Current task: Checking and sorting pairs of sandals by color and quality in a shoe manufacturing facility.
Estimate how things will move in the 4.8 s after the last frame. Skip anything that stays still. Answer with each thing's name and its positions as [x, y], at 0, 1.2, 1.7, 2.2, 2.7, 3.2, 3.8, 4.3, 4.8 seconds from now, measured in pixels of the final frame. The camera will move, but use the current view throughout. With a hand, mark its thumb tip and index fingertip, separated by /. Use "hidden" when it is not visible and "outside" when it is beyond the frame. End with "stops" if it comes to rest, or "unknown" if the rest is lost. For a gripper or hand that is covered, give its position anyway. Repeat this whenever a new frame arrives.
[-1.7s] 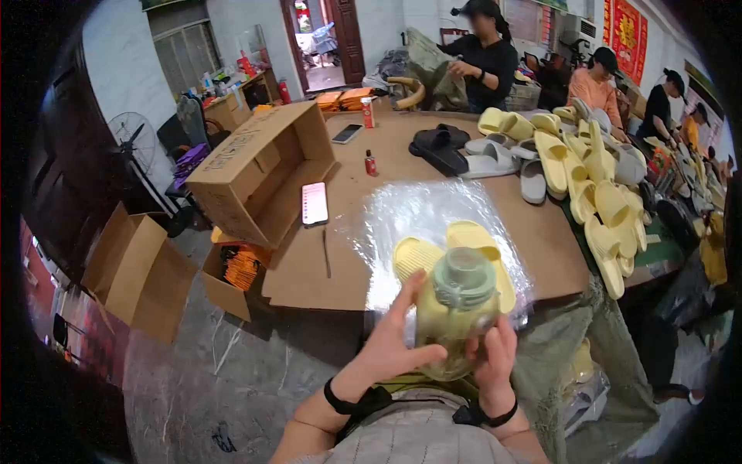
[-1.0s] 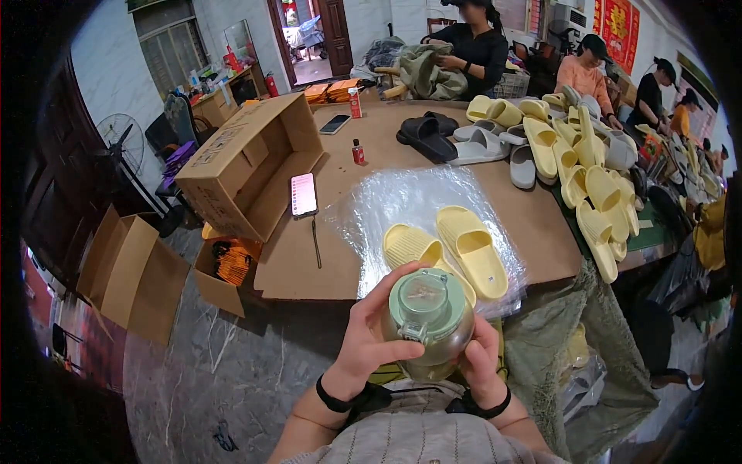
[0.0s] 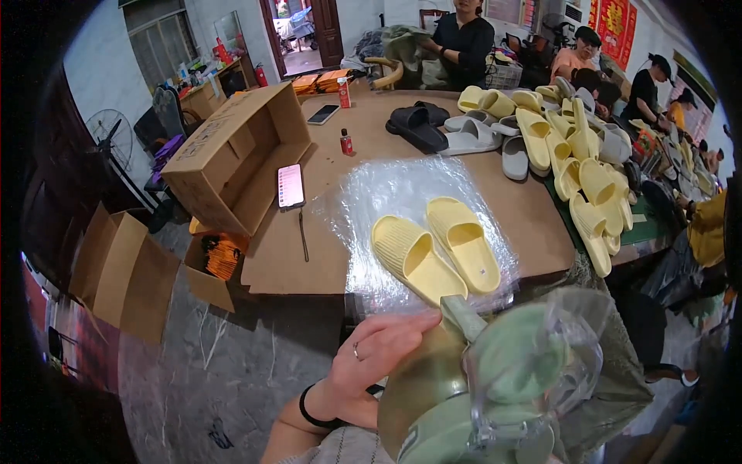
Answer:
green water bottle: [464, 400] [455, 417] [455, 418] [454, 415] [456, 417] [455, 417] [454, 417] [455, 417] [451, 411]
left hand: [429, 410]/[426, 327] [427, 419]/[422, 365] [430, 417]/[424, 364] [429, 417]/[423, 358] [428, 414]/[426, 362] [431, 415]/[426, 362] [432, 415]/[425, 362] [429, 413]/[428, 356] [428, 403]/[425, 350]
right hand: [603, 334]/[568, 321] [527, 449]/[488, 406] [526, 452]/[492, 406] [485, 415]/[514, 398] [530, 453]/[495, 405] [488, 414]/[509, 402] [479, 417]/[511, 401] [477, 414]/[507, 402] [491, 411]/[498, 400]

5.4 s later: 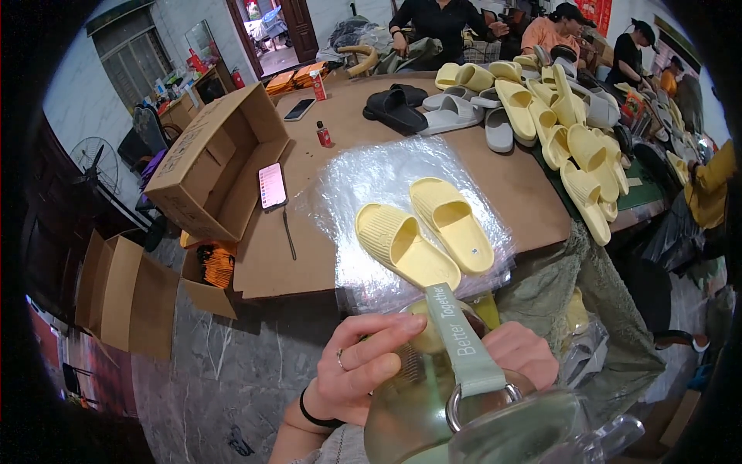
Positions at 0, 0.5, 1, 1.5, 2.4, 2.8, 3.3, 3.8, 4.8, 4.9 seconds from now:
green water bottle: [445, 404] [444, 394] [418, 397] [415, 359] [410, 364] [409, 342] [441, 268] [359, 177] [289, 115] [291, 115]
left hand: [424, 399]/[414, 339] [422, 398]/[404, 320] outside/[295, 280] [421, 414]/[378, 381] [389, 405]/[347, 348] [368, 371]/[347, 322] [438, 341]/[398, 257] [376, 245]/[350, 205] [293, 139]/[261, 133] [294, 140]/[262, 134]
right hand: [503, 406]/[513, 385] [502, 410]/[473, 381] [479, 377]/[440, 348] [459, 349]/[434, 338] [436, 341]/[419, 329] [436, 336]/[428, 327] [463, 312]/[459, 291] [450, 280]/[455, 258] [443, 270]/[447, 265] [443, 270]/[447, 265]

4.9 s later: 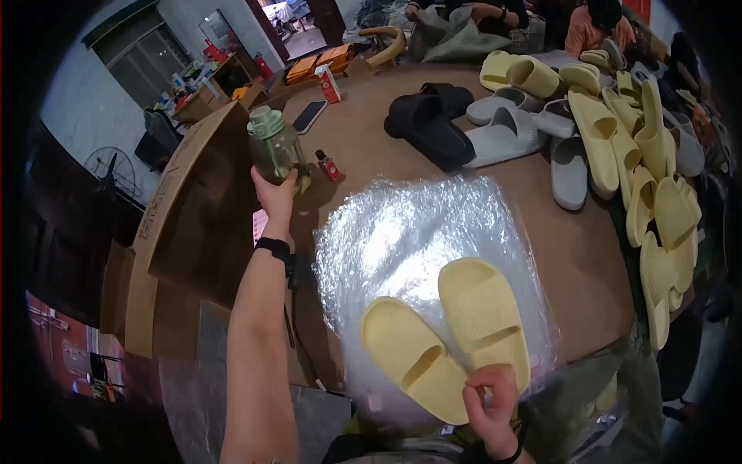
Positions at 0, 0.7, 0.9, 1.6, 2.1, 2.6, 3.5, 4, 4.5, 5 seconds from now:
yellow slide sandal: [417, 360] [417, 360] [417, 360] [417, 360] [417, 360] [417, 360] [417, 360] [420, 362] [423, 345] [423, 345]
left hand: [295, 170]/[256, 163] [304, 174]/[261, 169] [307, 177]/[269, 174] [318, 201]/[314, 193] [315, 201]/[315, 201] [287, 278]/[284, 275] [247, 259]/[230, 243] [364, 353]/[358, 325] [391, 338]/[376, 299] [392, 341]/[369, 297]
right hand: [467, 387]/[472, 384] [469, 384]/[471, 382] [470, 384]/[471, 380] [470, 381]/[471, 377] [468, 382]/[471, 378] [472, 378]/[476, 375] [473, 372]/[476, 371] [461, 366]/[467, 366] [460, 351]/[466, 352] [458, 357]/[462, 358]

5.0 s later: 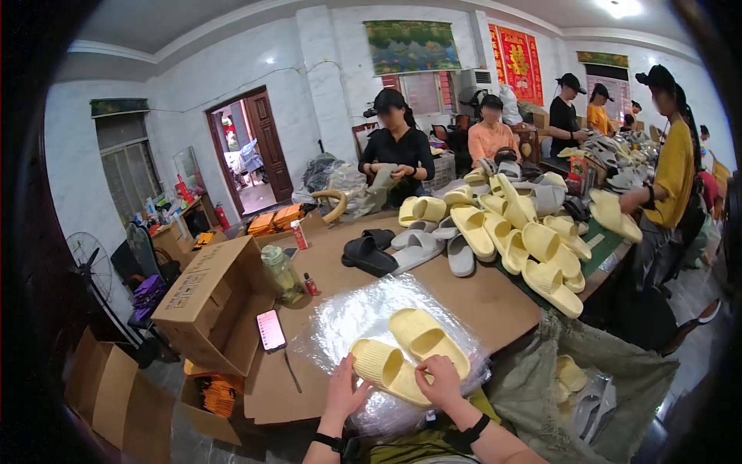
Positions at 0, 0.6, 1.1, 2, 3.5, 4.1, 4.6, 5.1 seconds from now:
left hand: [371, 381]/[349, 355] [367, 381]/[347, 355] [369, 382]/[348, 356] [369, 382]/[348, 354] [371, 381]/[349, 355] [187, 372]/[167, 344] unknown

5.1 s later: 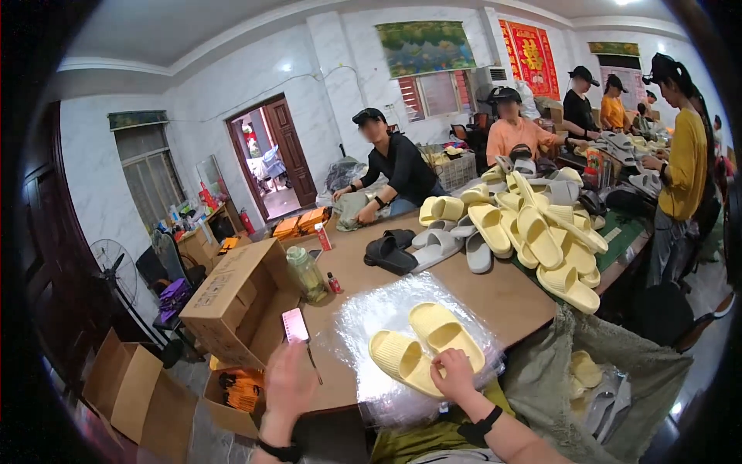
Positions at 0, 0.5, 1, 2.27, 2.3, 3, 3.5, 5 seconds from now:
yellow slide sandal: [408, 363] [407, 364] [407, 364] [413, 365] [413, 365] [408, 363] [426, 367] [427, 369]
yellow slide sandal: [446, 335] [446, 335] [446, 335] [446, 335] [446, 335] [443, 336] [461, 345] [463, 350]
left hand: [315, 372]/[301, 342] [396, 384]/[381, 356] [396, 383]/[381, 356] [394, 384]/[376, 357] [396, 383]/[377, 357] [397, 384]/[380, 355] [394, 382]/[381, 361] [396, 384]/[382, 364]
right hand: [435, 366]/[437, 363] [433, 370]/[436, 367] [434, 369]/[436, 367] [336, 441]/[303, 394] [343, 428]/[319, 382] [413, 352]/[428, 346] [436, 356]/[448, 356] [438, 360]/[452, 360]

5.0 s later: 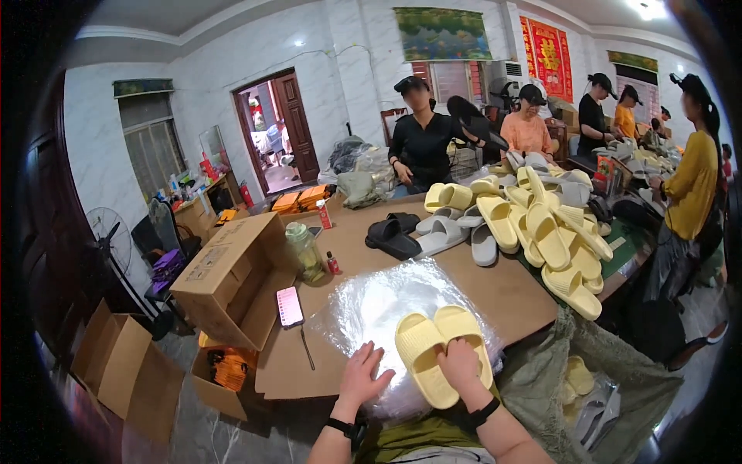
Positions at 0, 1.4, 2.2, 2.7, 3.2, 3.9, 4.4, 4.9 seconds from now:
yellow slide sandal: [464, 342] [457, 334] [457, 334] [457, 334] [457, 334] [457, 334] [457, 324] [466, 324]
left hand: [392, 372]/[380, 349] [390, 339]/[387, 336] [388, 341]/[385, 345] [390, 345]/[387, 339] [390, 339]/[387, 341] [385, 334]/[385, 332] [390, 354]/[379, 345] [383, 350]/[378, 345]
right hand: [437, 350]/[451, 351] [333, 460]/[321, 463] outside outside outside [378, 415]/[376, 407] [422, 334]/[445, 328] [443, 333]/[452, 332]

